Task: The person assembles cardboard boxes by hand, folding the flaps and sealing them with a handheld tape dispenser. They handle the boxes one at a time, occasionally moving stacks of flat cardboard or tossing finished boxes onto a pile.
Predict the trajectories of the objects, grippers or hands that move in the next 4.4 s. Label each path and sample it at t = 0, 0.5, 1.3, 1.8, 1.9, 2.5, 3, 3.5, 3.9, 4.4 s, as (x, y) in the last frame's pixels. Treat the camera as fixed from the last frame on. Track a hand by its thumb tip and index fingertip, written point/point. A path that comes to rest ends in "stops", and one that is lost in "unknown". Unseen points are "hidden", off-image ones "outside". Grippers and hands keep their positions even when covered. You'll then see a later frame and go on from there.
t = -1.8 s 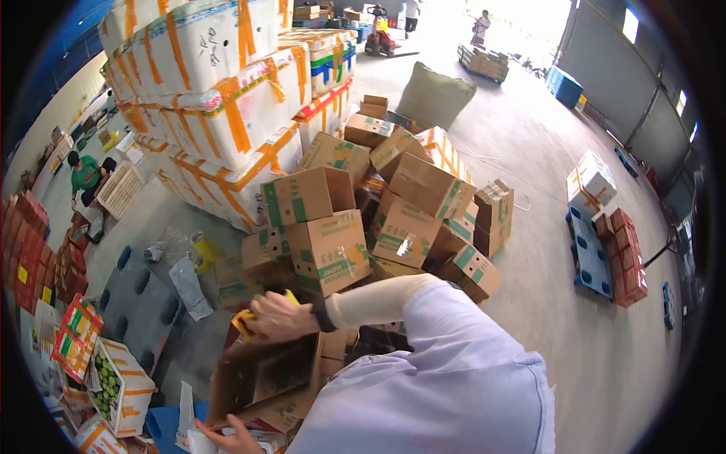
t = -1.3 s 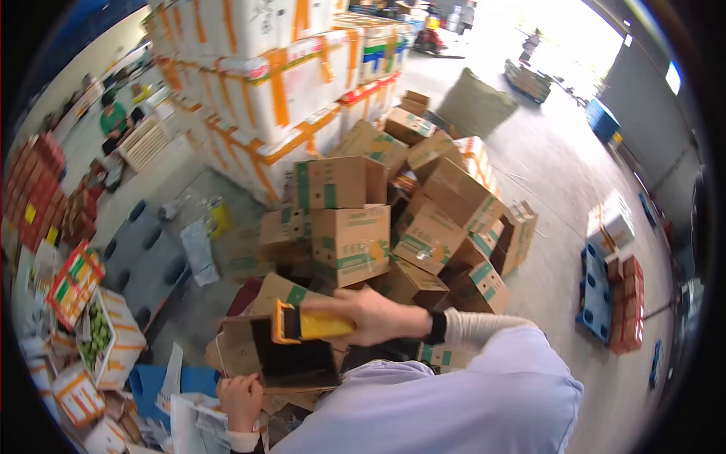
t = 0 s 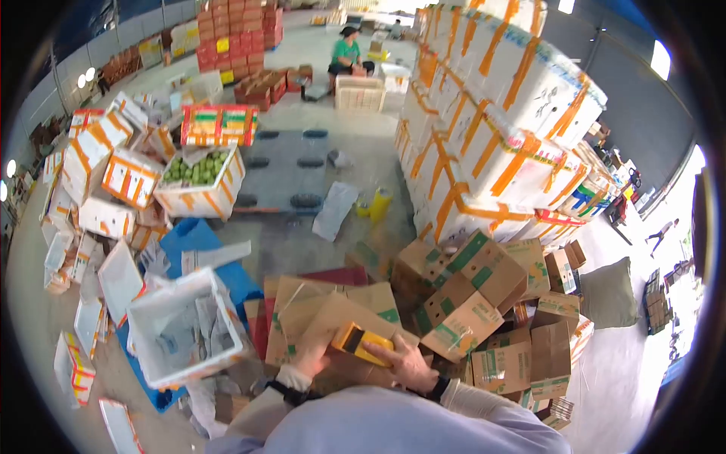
yellow tape dispenser: (363, 344) (351, 340) (357, 353) (361, 363) (360, 370) (444, 370) (486, 366) (441, 259) (357, 335) (379, 324)
brown cardboard box with green print: (354, 340) (357, 343) (354, 347) (359, 351) (360, 352) (376, 357) (544, 314) (527, 335) (511, 351) (491, 370)
brown cardboard box with green print: (361, 306) (361, 306) (361, 306) (361, 306) (361, 306) (361, 306) (339, 350) (343, 331) (322, 346) (308, 327)
left hand: (330, 328)/(336, 325) (315, 308)/(314, 306) (333, 317)/(315, 304) (334, 338)/(344, 342) (337, 336)/(337, 342) (349, 326)/(340, 314) (344, 301)/(337, 294) (325, 313)/(316, 307) (308, 356)/(305, 351) (261, 298)/(241, 277)
right hand: (378, 365)/(364, 344) (361, 362)/(349, 338) (411, 366)/(400, 362) (375, 386)/(365, 364) (376, 394)/(364, 372) (400, 388)/(399, 380) (488, 369)/(489, 359) (446, 287)/(458, 237) (369, 366)/(361, 323) (369, 339)/(378, 316)

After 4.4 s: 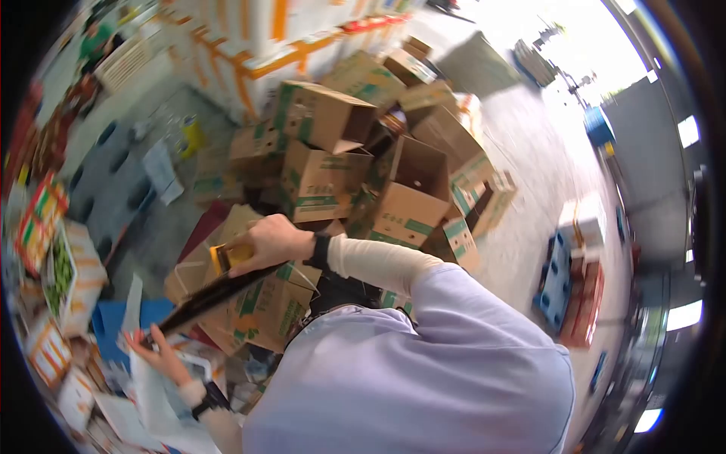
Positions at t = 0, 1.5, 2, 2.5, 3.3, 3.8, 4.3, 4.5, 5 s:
yellow tape dispenser: (234, 254) (230, 285) (232, 297) (219, 296) (260, 219) (323, 277) (358, 199) (376, 168) (235, 190)
brown cardboard box with green print: (216, 297) (249, 283) (252, 283) (252, 284) (252, 292) (259, 291) (312, 130) (374, 55) (355, 50)
brown cardboard box with green print: (259, 297) (259, 297) (259, 297) (259, 297) (259, 297) (259, 297) (259, 297) (259, 297) (248, 276)
left hand: (150, 329)/(125, 330) (210, 284)/(183, 279) (168, 300)/(177, 306) (198, 274)/(178, 282) (216, 334)/(190, 346) (168, 317)/(178, 320) (258, 211)/(259, 195) (252, 196)/(252, 187) (206, 297)/(196, 291)
right hand: (236, 278)/(229, 246) (259, 285)/(228, 283) (263, 302)/(230, 297) (248, 300)/(218, 292) (286, 236)/(256, 223) (344, 285)/(320, 281) (355, 193)/(355, 186) (377, 180)/(380, 155) (260, 203)/(235, 163)

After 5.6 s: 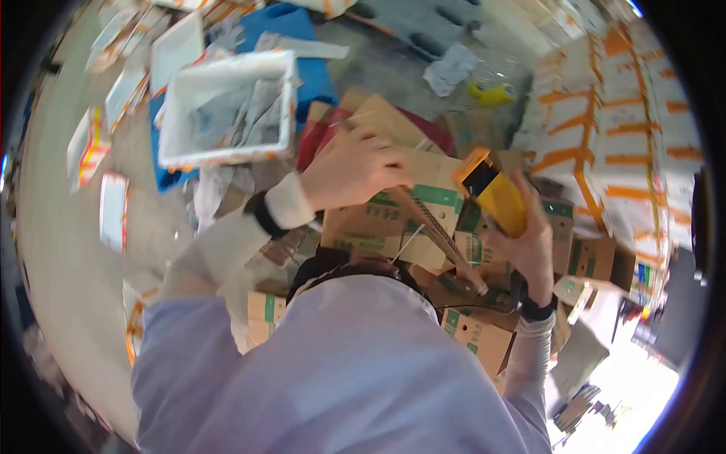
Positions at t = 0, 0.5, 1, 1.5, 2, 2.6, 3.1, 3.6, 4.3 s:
yellow tape dispenser: (491, 191) (445, 231) (461, 236) (478, 242) (531, 172) (414, 209) (413, 209) (405, 205) hidden
brown cardboard box with green print: (420, 216) (397, 213) (385, 217) (393, 204) (411, 190) (416, 197) (407, 196) (418, 193) (415, 210)
left hand: (393, 189)/(401, 179) (420, 139)/(402, 91) (386, 193)/(361, 148) (374, 203)/(359, 210) (394, 145)/(370, 118) (384, 169)/(383, 160) (345, 125)/(338, 128) (379, 134)/(362, 117) (392, 173)/(374, 139)
right hand: (484, 235)/(514, 176) (428, 246)/(445, 214) (480, 195)/(492, 181) (478, 260)/(497, 226) (515, 193)/(532, 167) (420, 241)/(418, 212) (426, 233)/(427, 201) (424, 233)/(427, 203) (441, 260)/(439, 250)

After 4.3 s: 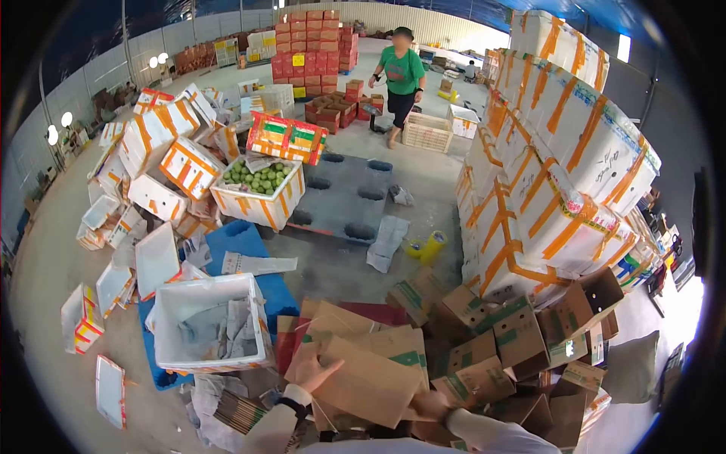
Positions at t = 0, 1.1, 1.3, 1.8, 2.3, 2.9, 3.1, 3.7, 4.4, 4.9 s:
yellow tape dispenser: hidden (400, 413) (423, 414) (499, 406) (388, 421) (363, 426) (322, 387) (411, 400) (380, 393) (394, 371)
brown cardboard box with green print: (365, 381) (356, 382) (394, 385) (583, 399) hidden hidden hidden (569, 378) stops
brown cardboard box with green print: (391, 352) (391, 352) (391, 352) (391, 352) (391, 352) (391, 352) (391, 352) (365, 374) (336, 394) (327, 384)
left hand: (340, 362)/(320, 341) (306, 346)/(316, 342) (360, 370)/(361, 371) (385, 347)/(387, 345) (267, 434)/(271, 436) outside (275, 421)/(277, 421) (349, 347)/(346, 337) (334, 355)/(324, 347) (298, 357)/(257, 329)
right hand: (420, 408)/(415, 402) (406, 426)/(402, 415) (403, 410)/(402, 405) (460, 396)/(468, 380) (391, 425)/(393, 406) (363, 430)/(366, 411) (321, 387)/(323, 368) (421, 415)/(422, 386) (376, 417)/(387, 386) (389, 380)/(397, 362)

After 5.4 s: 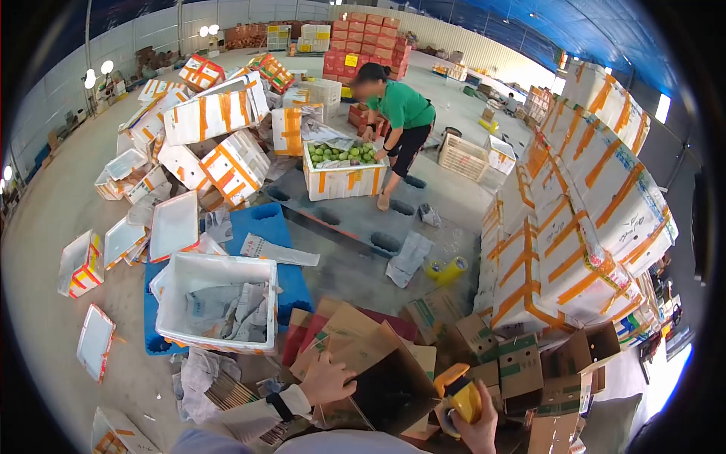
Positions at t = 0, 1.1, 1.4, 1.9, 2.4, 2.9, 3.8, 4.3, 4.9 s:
yellow tape dispenser: (457, 397) (395, 383) (388, 385) (384, 381) (416, 426) (440, 393) (505, 421) (543, 432) (484, 340)
brown cardboard box with green print: (380, 384) (382, 378) (380, 376) (380, 381) (383, 386) (370, 379) (370, 398) (606, 431) outside
left hand: (355, 387)/(352, 378) (371, 361)/(366, 341) (373, 358)/(378, 363) (357, 344)/(353, 340) (378, 356)/(351, 332) (346, 375)/(327, 359) (357, 360)/(355, 355) (471, 360)/(476, 348) (393, 359)/(395, 351)
right hand: (448, 410)/(467, 385) (393, 404)/(396, 384) (391, 408)/(390, 387) (387, 402)/(400, 390) (407, 419)/(412, 409) (439, 404)/(447, 395) (389, 423)/(390, 421) (532, 436)/(553, 433) (472, 368)/(500, 336)

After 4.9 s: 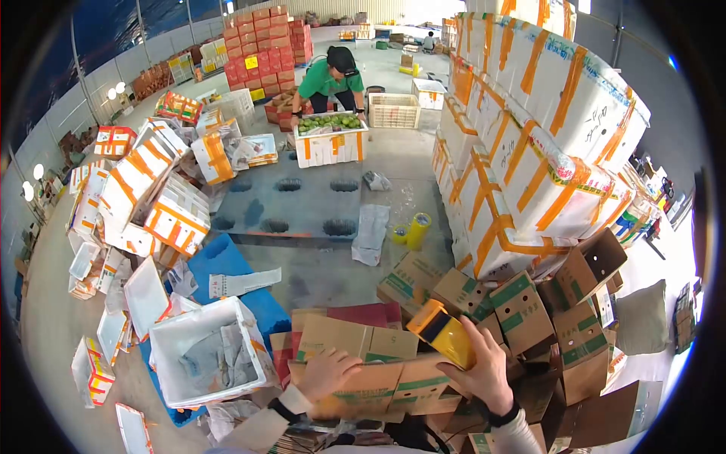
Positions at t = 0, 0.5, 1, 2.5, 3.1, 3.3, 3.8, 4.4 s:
yellow tape dispenser: (442, 334) (383, 394) (380, 353) (363, 401) (344, 394) (343, 397) (333, 390) (418, 391)
brown cardboard box with green print: (380, 386) (323, 383) (346, 403) (350, 391) (342, 394) (336, 391) (355, 385) (361, 391)
left hand: (357, 372)/(357, 363) (286, 345)/(268, 329) (302, 406)/(288, 385) (318, 379)/(305, 363) (278, 341)/(281, 344) (279, 351)/(281, 352) (317, 377)/(312, 368) (326, 375)/(303, 362)
right hand: (439, 369)/(462, 323) (382, 422)/(394, 383) (372, 371)/(386, 348) (381, 417)/(362, 404) (364, 412)/(343, 395) (361, 413)/(342, 398) (347, 407)/(334, 390) (400, 393)/(403, 391)

